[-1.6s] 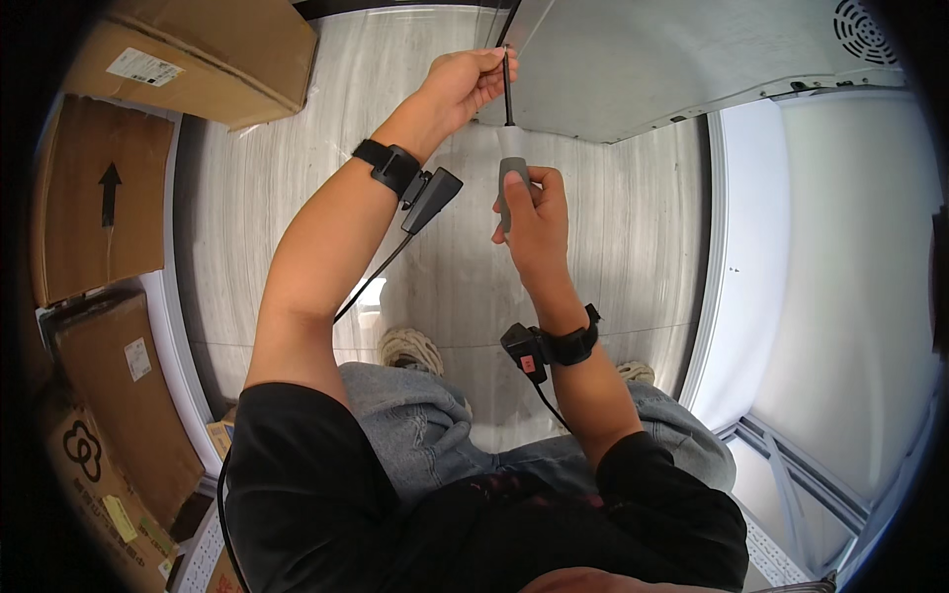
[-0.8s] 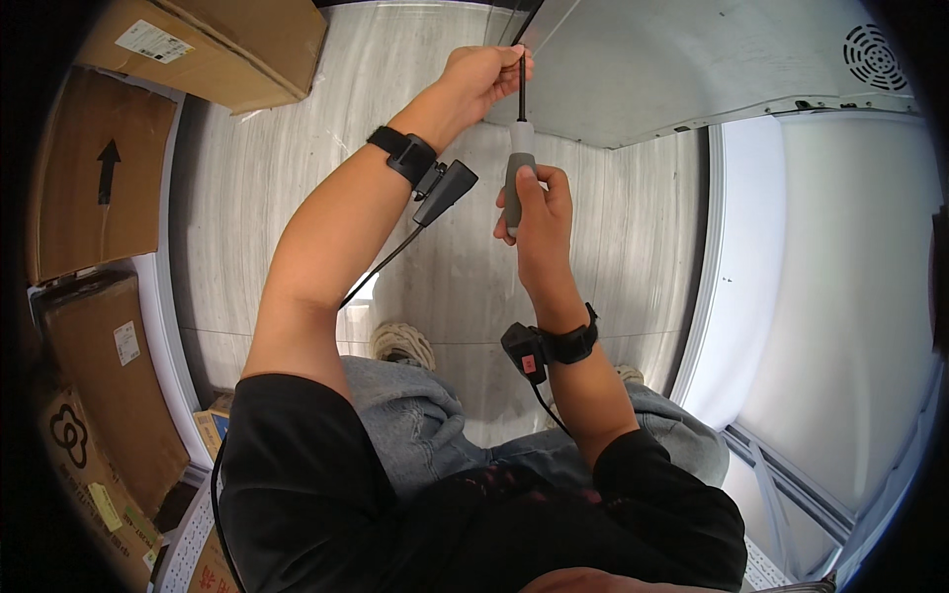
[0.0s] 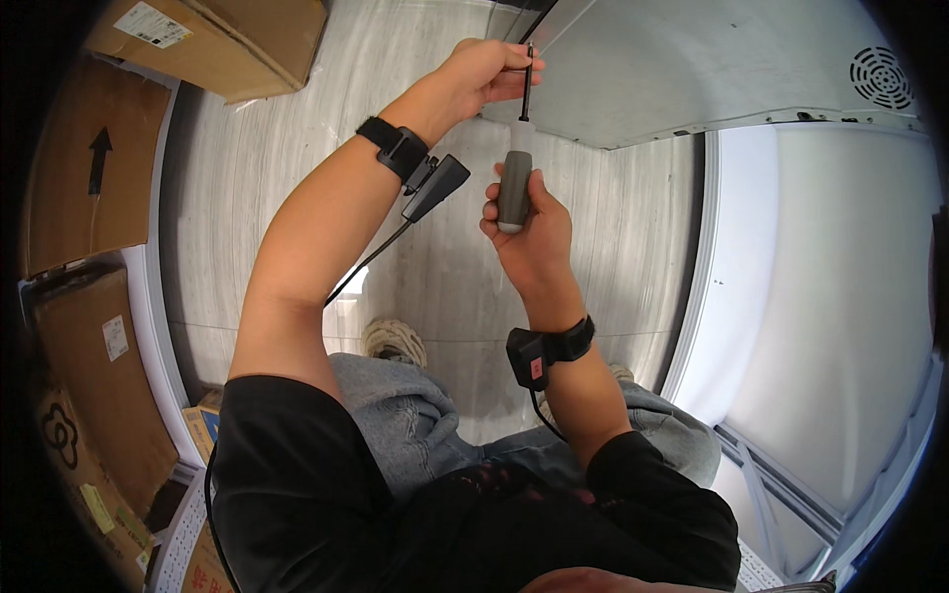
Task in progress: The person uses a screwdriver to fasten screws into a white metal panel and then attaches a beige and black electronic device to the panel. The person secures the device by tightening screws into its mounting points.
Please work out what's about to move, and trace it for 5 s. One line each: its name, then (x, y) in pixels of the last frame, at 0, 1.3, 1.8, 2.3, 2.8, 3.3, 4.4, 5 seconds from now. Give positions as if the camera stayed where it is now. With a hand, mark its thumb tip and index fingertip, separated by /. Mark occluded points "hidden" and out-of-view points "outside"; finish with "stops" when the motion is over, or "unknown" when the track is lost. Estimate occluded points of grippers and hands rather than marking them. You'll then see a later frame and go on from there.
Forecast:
gray-handled screwdriver: (520, 144) (524, 139) (526, 136) (525, 134) (582, 141) (754, 277) (711, 299) (630, 206)
small metal screw: hidden hidden hidden hidden hidden hidden (719, 228) (557, 138)
left hand: (523, 57)/(535, 53) (523, 50)/(536, 54) (525, 50)/(538, 53) (521, 51)/(536, 51) (529, 72)/(539, 75) (726, 206)/(721, 203) (718, 221)/(720, 228) (551, 135)/(561, 140)
right hand: (538, 166)/(506, 179) (531, 162)/(518, 172) (544, 163)/(517, 169) (547, 162)/(504, 165) (597, 157)/(592, 178) (761, 293)/(749, 295) (720, 312)/(708, 301) (646, 219)/(633, 229)

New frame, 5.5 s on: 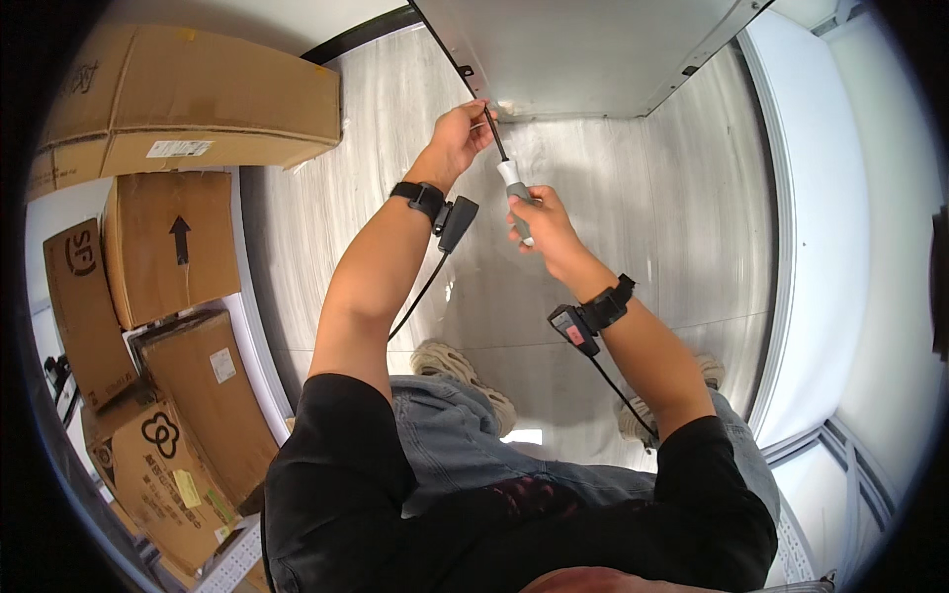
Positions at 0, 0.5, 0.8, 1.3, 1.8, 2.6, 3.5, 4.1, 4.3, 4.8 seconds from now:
gray-handled screwdriver: (512, 178) (497, 174) (498, 171) (496, 169) (496, 167) (490, 163) (493, 163) (496, 172) (532, 179) (770, 253)
left hand: (477, 108)/(489, 104) (475, 97)/(485, 99) (477, 95)/(484, 97) (477, 102)/(491, 101) (476, 105)/(492, 97) (480, 106)/(487, 96) (485, 104)/(487, 95) (485, 110)/(487, 100) (529, 117)/(528, 109) (774, 204)/(772, 194)
right hand: (512, 198)/(522, 197) (495, 191)/(502, 192) (497, 190)/(504, 191) (505, 181)/(499, 187) (505, 183)/(494, 196) (508, 182)/(485, 196) (497, 176)/(485, 195) (516, 188)/(498, 196) (541, 195)/(532, 203) (762, 261)/(754, 261)

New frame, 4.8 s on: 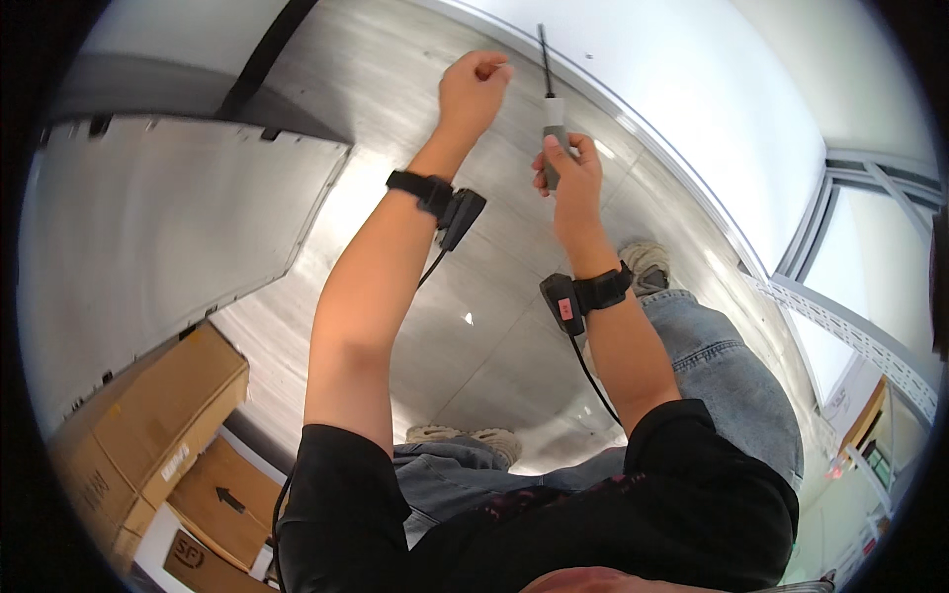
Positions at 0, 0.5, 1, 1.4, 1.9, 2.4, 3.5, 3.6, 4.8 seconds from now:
gray-handled screwdriver: (555, 117) (614, 119) (420, 204) (357, 277) (343, 304) (338, 306) (330, 300) stops
small metal screw: hidden hidden (357, 148) (295, 240) (301, 278) (294, 265) (289, 260) stops
left hand: (509, 69)/(503, 61) (579, 58)/(576, 54) (349, 154)/(362, 152) (287, 241)/(297, 238) (296, 276)/(305, 275) (291, 270)/(299, 264) (290, 268)/(293, 258) stops
right hand: (549, 139)/(551, 142) (610, 134)/(607, 144) (432, 218)/(440, 218) (371, 288)/(378, 285) (357, 314)/(363, 304) (344, 320)/(353, 314) (341, 304)/(348, 307) (341, 303)/(349, 306) (346, 293)/(351, 307)

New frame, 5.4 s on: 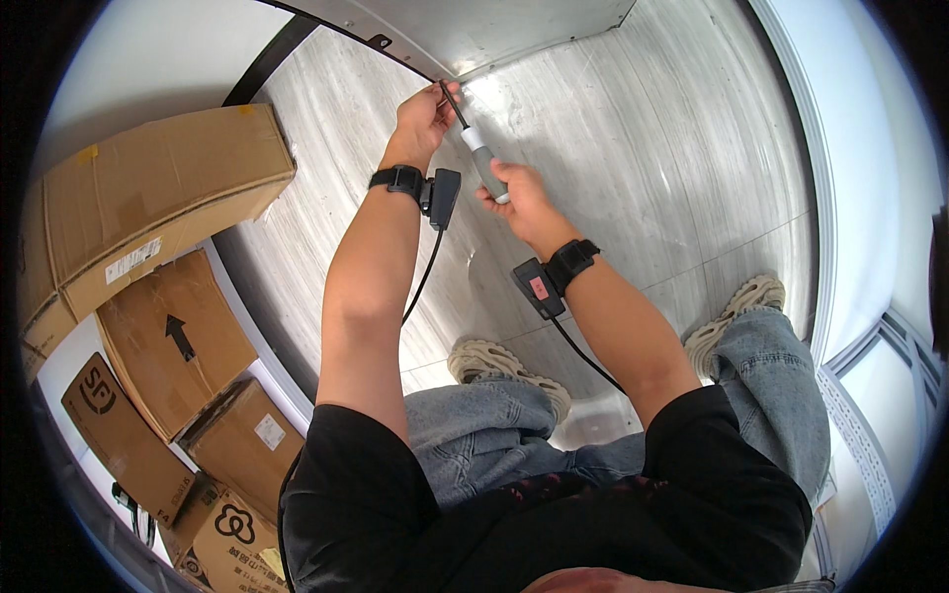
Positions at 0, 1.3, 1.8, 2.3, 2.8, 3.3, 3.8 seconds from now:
gray-handled screwdriver: (474, 142) (516, 175) (854, 460) hidden hidden hidden hidden
left hand: (436, 88)/(447, 83) (476, 100)/(474, 86) (871, 294)/(835, 140) unknown
right hand: (506, 152)/(488, 170) (511, 190)/(511, 199) (808, 525)/(810, 497) unknown

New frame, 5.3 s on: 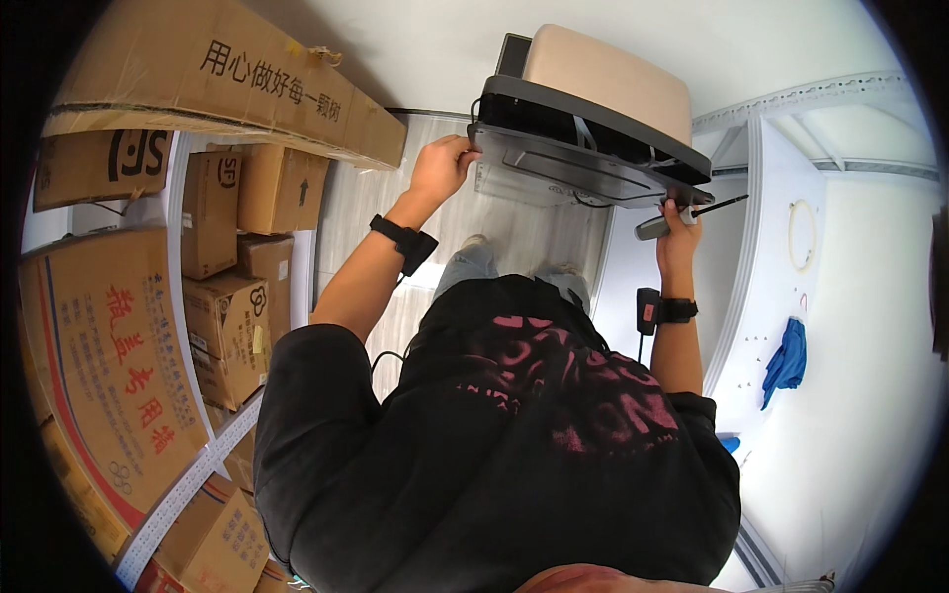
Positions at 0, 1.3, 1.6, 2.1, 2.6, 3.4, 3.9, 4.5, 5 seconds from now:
gray-handled screwdriver: (684, 216) (675, 213) (669, 213) (661, 215) (665, 212) (684, 199) (680, 196) (672, 215) (562, 199)
left hand: (477, 153)/(473, 151) (482, 149)/(477, 138) (504, 135)/(515, 99) (506, 133)/(512, 119) (509, 132)/(517, 116) (505, 125)/(498, 82) (514, 128)/(517, 86) (571, 138)/(605, 108) (574, 144)/(607, 114)
right hand: (668, 202)/(679, 189) (655, 201)/(667, 191) (651, 198)/(662, 190) (648, 198)/(668, 194) (650, 193)/(675, 189) (667, 183)/(691, 168) (657, 179)/(680, 168) (658, 199)/(680, 187) (564, 208)/(557, 176)

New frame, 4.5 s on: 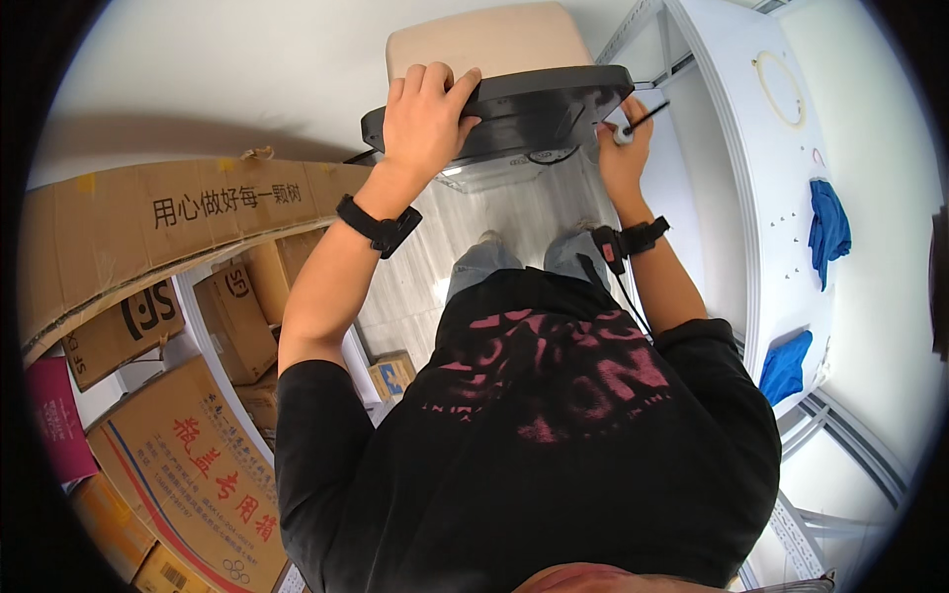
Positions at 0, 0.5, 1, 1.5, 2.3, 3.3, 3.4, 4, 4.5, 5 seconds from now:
gray-handled screwdriver: (624, 135) (520, 170) (553, 181) (692, 244) (785, 319) (763, 257) (751, 252) (601, 241) (566, 231) (547, 195)
black plastic cover panel: (509, 126) (511, 126) (509, 124) (543, 110) (506, 118) stops
small metal screw: hidden hidden hidden hidden (788, 237) (750, 176) (728, 169) (530, 159) (508, 144) (509, 97)
left hand: (470, 119)/(479, 74) (476, 122)/(484, 79) (474, 125)/(480, 75) (561, 112)/(571, 74) (786, 239)/(791, 231) (745, 168)/(751, 174) (722, 161)/(729, 166) (525, 152)/(532, 156) (500, 140)/(510, 145) (496, 109)/(503, 69)
right hand: (603, 125)/(618, 102) (526, 178)/(504, 152) (554, 192)/(549, 175) (679, 259)/(690, 239) (771, 336)/(783, 322) (765, 293)/(768, 257) (755, 290)/(757, 252) (622, 285)/(616, 240) (575, 270)/(586, 241) (547, 236)/(566, 211)

